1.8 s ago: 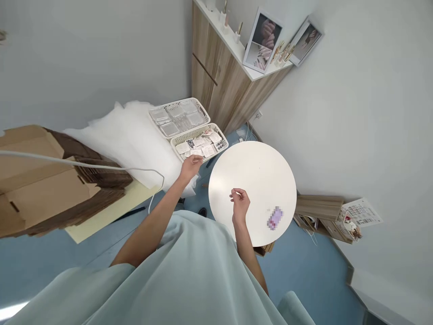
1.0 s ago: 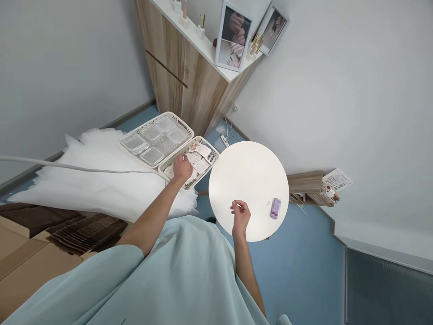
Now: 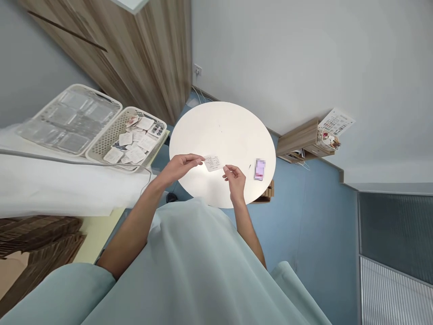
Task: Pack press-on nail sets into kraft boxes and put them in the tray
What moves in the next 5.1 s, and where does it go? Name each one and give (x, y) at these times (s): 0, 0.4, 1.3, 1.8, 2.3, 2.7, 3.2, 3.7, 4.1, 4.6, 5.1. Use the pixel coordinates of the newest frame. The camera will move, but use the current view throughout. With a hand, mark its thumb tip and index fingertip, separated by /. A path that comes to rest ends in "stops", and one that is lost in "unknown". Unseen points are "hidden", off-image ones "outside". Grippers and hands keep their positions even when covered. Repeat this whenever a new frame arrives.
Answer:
card of green press-on nails: (213, 163) (215, 166) (213, 170) (211, 173) (210, 168) (212, 168) (209, 172) (206, 166) (209, 169) stops
left hand: (204, 161)/(204, 161) (213, 161)/(208, 160) (207, 172)/(203, 170) (205, 178)/(217, 173) (214, 180)/(208, 166) (203, 170)/(200, 167) (202, 177)/(215, 173) (209, 178)/(204, 165) (208, 177)/(201, 164) (206, 174)/(201, 168) (206, 174)/(203, 172)
right hand: (225, 166)/(225, 167) (226, 170)/(225, 174) (221, 163)/(221, 163) (216, 164)/(216, 164) (216, 164)/(216, 167) (221, 160)/(220, 167) (218, 163)/(215, 168) (213, 166)/(213, 170) (215, 167)/(215, 171) (218, 168)/(218, 172) (219, 172)/(219, 174)

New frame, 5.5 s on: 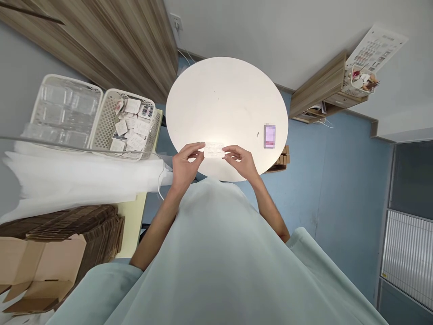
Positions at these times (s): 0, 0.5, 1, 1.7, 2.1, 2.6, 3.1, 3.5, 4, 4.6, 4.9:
card of green press-on nails: (214, 150) (228, 151) (224, 160) (203, 159) (196, 154) stops
clear hinged plastic case: (44, 134) (44, 134) (44, 134) (44, 134) (44, 134) (44, 134) (44, 134) (37, 135) (103, 121) (191, 149) (218, 153)
left hand: (206, 153)/(206, 146) (230, 153)/(224, 153) (229, 155)/(221, 154) (192, 153)/(193, 151) (159, 153)/(164, 151) (107, 139)/(110, 131) (35, 103)/(34, 110) (36, 115)/(25, 118) (102, 127)/(85, 114) (185, 159)/(185, 139) (219, 162)/(219, 147)
right hand: (223, 155)/(222, 151) (241, 148)/(239, 151) (232, 163)/(228, 149) (198, 166)/(197, 152) (194, 162)/(196, 140) (148, 149)/(146, 117) (108, 144)/(100, 114) (113, 145)/(106, 120) (119, 146)/(120, 121) (178, 165)/(180, 133) (209, 168)/(212, 140)

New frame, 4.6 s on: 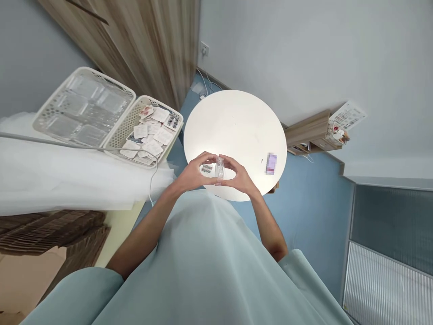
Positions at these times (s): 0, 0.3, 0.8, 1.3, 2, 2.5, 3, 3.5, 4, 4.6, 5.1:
card of green press-on nails: (206, 169) (206, 169) (206, 169) (206, 169) (206, 169) (208, 168) (211, 168) (252, 167) (250, 180) (251, 189) (246, 188)
clear hinged plastic case: (219, 169) (238, 175) (242, 176) (241, 179) (222, 178) (185, 182) (188, 176) (225, 174) (240, 175) (247, 178) (240, 177)
left hand: (222, 179)/(222, 161) (246, 185)/(245, 171) (252, 175)/(248, 173) (243, 177)/(240, 168) (223, 184)/(220, 171) (181, 189)/(177, 178) (183, 182)/(180, 172) (225, 178)/(222, 169) (243, 184)/(240, 170) (251, 186)/(247, 173) (244, 186)/(241, 172)
right hand: (212, 183)/(216, 154) (235, 189)/(237, 163) (247, 191)/(250, 166) (259, 171)/(256, 171) (237, 163)/(235, 161) (209, 172)/(213, 164) (215, 169)/(216, 166) (256, 169)/(257, 166) (254, 181)/(253, 177) (255, 187)/(254, 184) (262, 174)/(257, 174)

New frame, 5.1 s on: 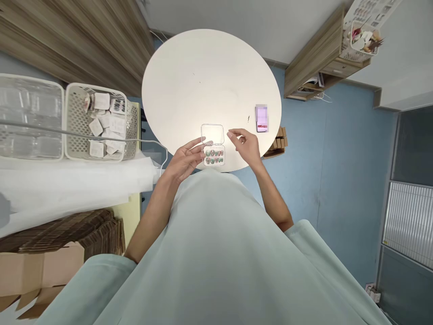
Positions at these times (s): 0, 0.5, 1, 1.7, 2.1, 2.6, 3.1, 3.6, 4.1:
card of green press-on nails: (214, 156) (200, 159) (185, 155) (185, 153) (184, 149) (177, 148) (185, 150) hidden hidden
clear hinged plastic case: (213, 145) (199, 147) (188, 152) (189, 151) (185, 148) (178, 148) (185, 150) (183, 150) (180, 151)
left hand: (207, 155)/(206, 138) (191, 153)/(192, 142) (174, 142)/(183, 138) (178, 146)/(182, 136) (177, 157)/(178, 149) (173, 155)/(171, 151) (181, 155)/(179, 153) (178, 158)/(179, 154) (123, 181)/(112, 177)
right hand: (226, 132)/(226, 135) (201, 120)/(208, 130) (191, 151)/(195, 147) (189, 160)/(200, 159) (184, 155)/(195, 156) (180, 154)/(186, 155) (190, 154)/(189, 156) (189, 157)/(190, 155) (135, 165)/(144, 162)

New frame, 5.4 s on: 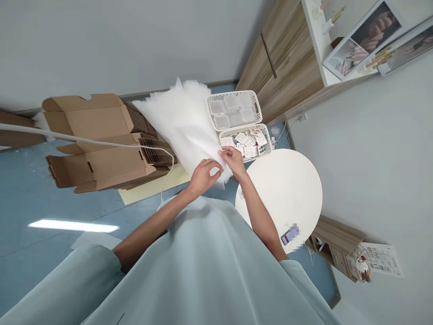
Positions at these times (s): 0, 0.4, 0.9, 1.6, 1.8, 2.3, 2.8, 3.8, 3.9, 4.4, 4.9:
white foam wrapping sheet: (205, 147) (247, 170) (281, 200) (297, 230) (293, 234) (283, 233) (280, 215) (267, 200) (266, 202) (261, 199) (262, 206)
left hand: (221, 170)/(222, 170) (246, 163)/(238, 153) (283, 202)/(286, 183) (297, 224)/(295, 218) (295, 231)/(292, 224) (284, 230)/(279, 228) (277, 200)/(275, 200) (259, 200)/(256, 198) (259, 199)/(256, 197) (251, 195)/(250, 192) (250, 199)/(251, 195)
right hand: (218, 149)/(220, 149) (254, 180)/(255, 181) (281, 216)/(282, 209) (304, 238)/(295, 230) (295, 234)/(289, 224) (291, 233)/(284, 231) (293, 225)/(287, 225) (269, 210)/(268, 212) (264, 214)/(264, 216) (260, 213)/(260, 215) (261, 223)/(261, 224)

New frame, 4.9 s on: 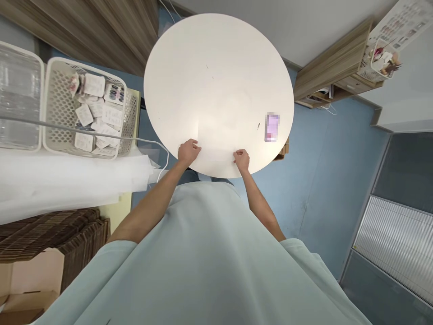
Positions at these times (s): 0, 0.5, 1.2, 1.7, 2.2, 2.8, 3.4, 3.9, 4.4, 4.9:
card of green press-on nails: hidden (190, 153) (219, 150) (219, 151) (212, 152) hidden hidden hidden hidden hidden
clear hinged plastic case: hidden (189, 153) (217, 150) (218, 151) (211, 152) hidden hidden hidden hidden hidden
white foam wrapping sheet: (218, 140) (220, 141) (226, 139) (229, 138) (220, 135) (217, 132) (215, 134) stops
left hand: (200, 149)/(198, 144) (190, 160)/(193, 149) (214, 156)/(222, 145) (215, 157)/(221, 146) (209, 149)/(210, 148) (206, 151)/(207, 151) (207, 153)/(207, 153) (207, 152)/(205, 149) (217, 166)/(219, 150) (213, 162)/(219, 152)
right hand: (235, 152)/(236, 153) (238, 153)/(241, 153) (240, 160)/(239, 159) (239, 159)/(238, 161) (214, 157)/(213, 158) (214, 156)/(214, 157) (221, 151)/(223, 150) (218, 151)/(222, 152) (218, 151)/(222, 151) (227, 153)/(222, 146)

